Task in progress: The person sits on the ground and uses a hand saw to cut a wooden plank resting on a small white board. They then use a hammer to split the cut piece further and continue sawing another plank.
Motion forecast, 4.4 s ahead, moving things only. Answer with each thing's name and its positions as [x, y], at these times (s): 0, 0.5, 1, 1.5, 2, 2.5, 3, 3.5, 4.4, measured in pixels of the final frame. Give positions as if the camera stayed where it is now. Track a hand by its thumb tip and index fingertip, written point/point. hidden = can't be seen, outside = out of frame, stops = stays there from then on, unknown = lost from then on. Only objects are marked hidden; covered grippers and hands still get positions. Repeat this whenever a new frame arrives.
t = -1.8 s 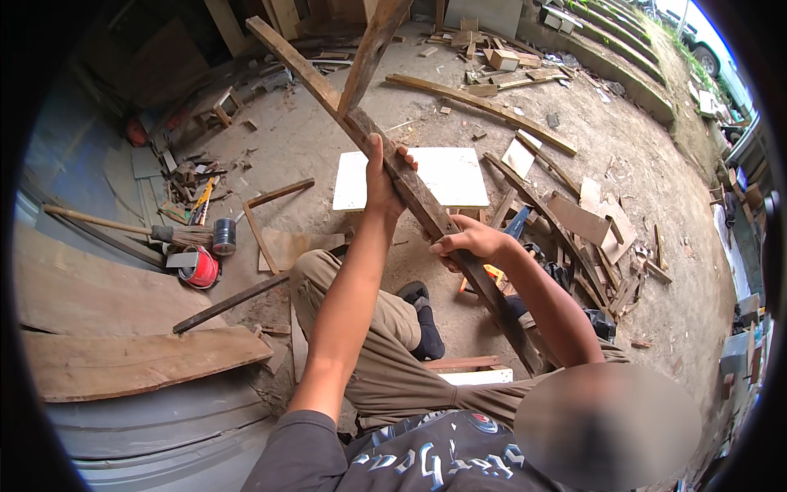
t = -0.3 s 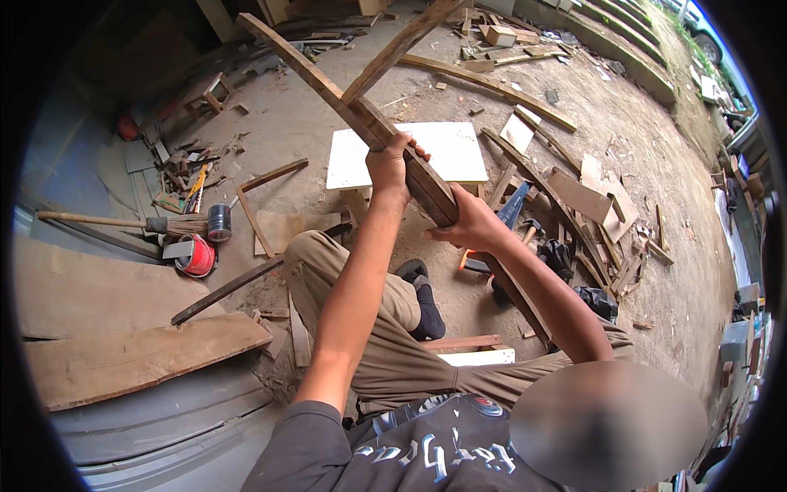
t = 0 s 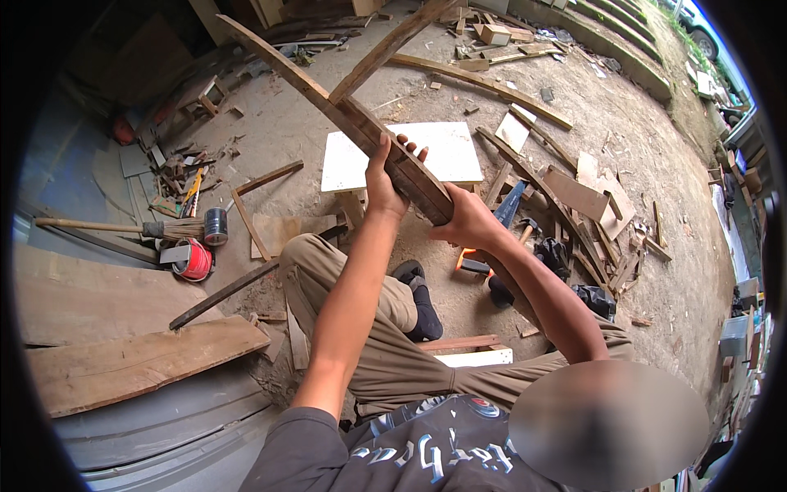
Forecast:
long wooden plank with L-shaped wood piece: [408, 176] [400, 164] [385, 155] [402, 160] [422, 170] [433, 167] [417, 151] [404, 134] [405, 149]
hand saw with orange handle: [500, 218] [500, 218] [500, 218] [500, 218] [500, 218] [500, 218] [500, 218] [500, 218] [487, 233]
left hand: [389, 134]/[398, 140] [401, 138]/[404, 145] [387, 138]/[407, 140] [418, 143]/[433, 153] [463, 183]/[471, 163] [469, 189]/[466, 170] [464, 170]/[451, 169] [412, 144]/[403, 146] [404, 162]/[398, 151]
right hand: [432, 232]/[439, 200] [439, 212]/[459, 188] [458, 206]/[475, 182] [479, 192]/[488, 165] [489, 202]/[499, 179] [502, 195]/[517, 181] [474, 182]/[492, 170] [522, 151]/[537, 131] [469, 259]/[487, 265]

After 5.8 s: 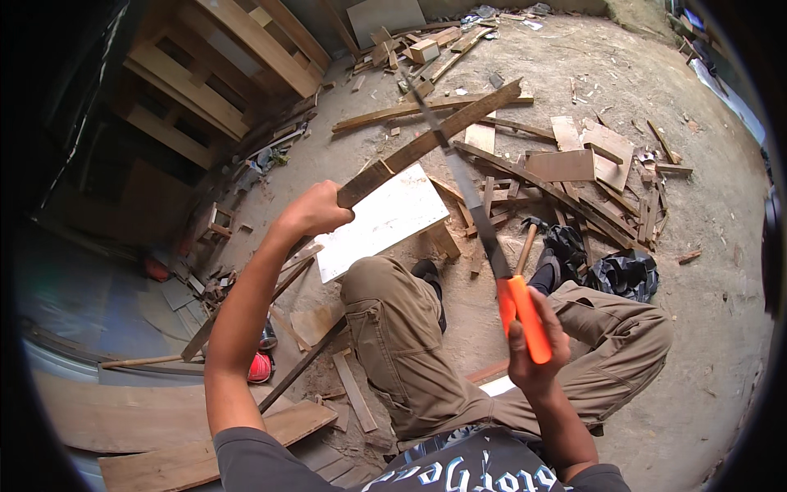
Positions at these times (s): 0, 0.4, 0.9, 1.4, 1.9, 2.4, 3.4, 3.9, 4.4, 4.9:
long wooden plank with L-shaped wood piece: [344, 197] [346, 201] [347, 200] [349, 195] [340, 196] [328, 194] [321, 200] [310, 194] [320, 195] [311, 209]
hand saw with orange handle: [489, 244] [462, 274] [471, 271] [468, 263] [467, 262] [465, 265] [460, 262] [450, 262] [450, 254] [488, 280]
left hand: [344, 215]/[338, 215] [348, 220]/[339, 223] [345, 221]/[338, 221] [346, 215]/[340, 216] [341, 217]/[334, 220] [330, 215]/[323, 220] [322, 224]/[315, 225] [312, 217]/[307, 219] [320, 218]/[314, 221] [311, 229]/[307, 230]
right hand: [511, 323]/[535, 287] [479, 334]/[496, 296] [493, 330]/[507, 293] [492, 323]/[506, 287] [491, 321]/[503, 286] [497, 324]/[506, 289] [489, 317]/[498, 281] [482, 319]/[490, 283] [481, 312]/[488, 277] [522, 342]/[534, 307]

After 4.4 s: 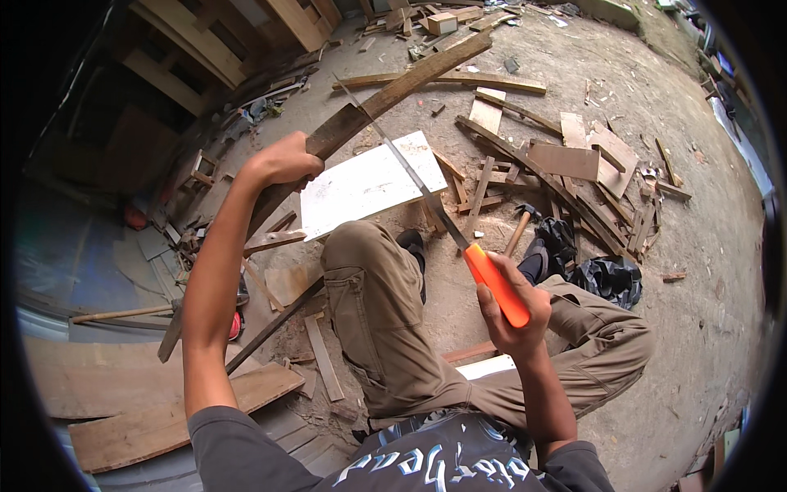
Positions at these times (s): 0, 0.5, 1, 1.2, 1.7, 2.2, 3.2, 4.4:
long wooden plank with L-shaped wood piece: [316, 145] [304, 159] [317, 184] [323, 195] [369, 224] [374, 235] [391, 227] [412, 210]
hand saw with orange handle: [451, 228] [487, 262] [572, 185] [553, 193] [452, 209] [436, 219] [498, 202] [558, 259]
left hand: [312, 170]/[306, 173] [301, 181]/[296, 183] [317, 208]/[314, 199] [328, 218]/[321, 204] [350, 243]/[349, 227] [360, 253]/[359, 237] [402, 236]/[398, 216] [429, 227]/[419, 205]
right hand: [481, 294]/[494, 258] [518, 331]/[536, 297] [554, 211]/[554, 205] [553, 214]/[555, 208] [433, 215]/[449, 195] [409, 221]/[427, 206] [516, 180]/[507, 182] [533, 347]/[569, 304]

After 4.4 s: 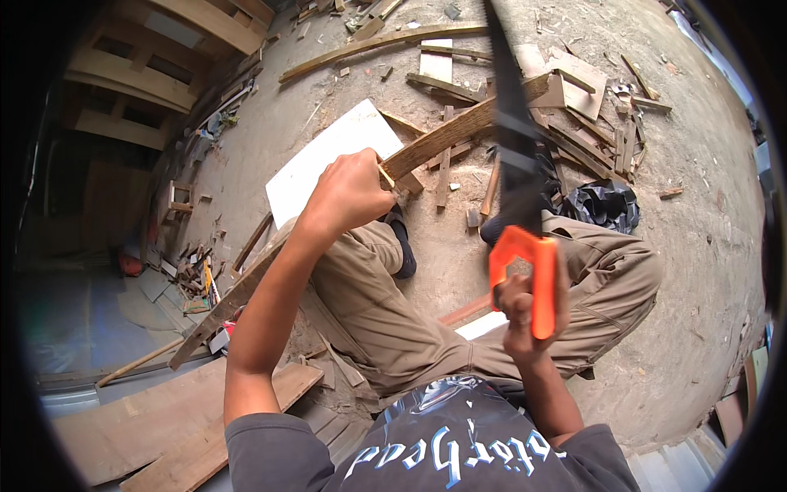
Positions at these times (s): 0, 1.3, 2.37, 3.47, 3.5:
long wooden plank with L-shaped wood piece: [363, 182] [360, 179] [353, 177] [359, 196] [357, 199]
hand saw with orange handle: [523, 197] [444, 248] [459, 257] [429, 171] [433, 168]
left hand: [383, 195]/[370, 174] [378, 182]/[371, 173] [377, 177]/[369, 165] [383, 209]/[360, 188] [379, 212]/[353, 191]
right hand: [514, 300]/[549, 244] [474, 323]/[488, 280] [487, 328]/[505, 290] [428, 142]/[422, 154] [431, 142]/[424, 154]

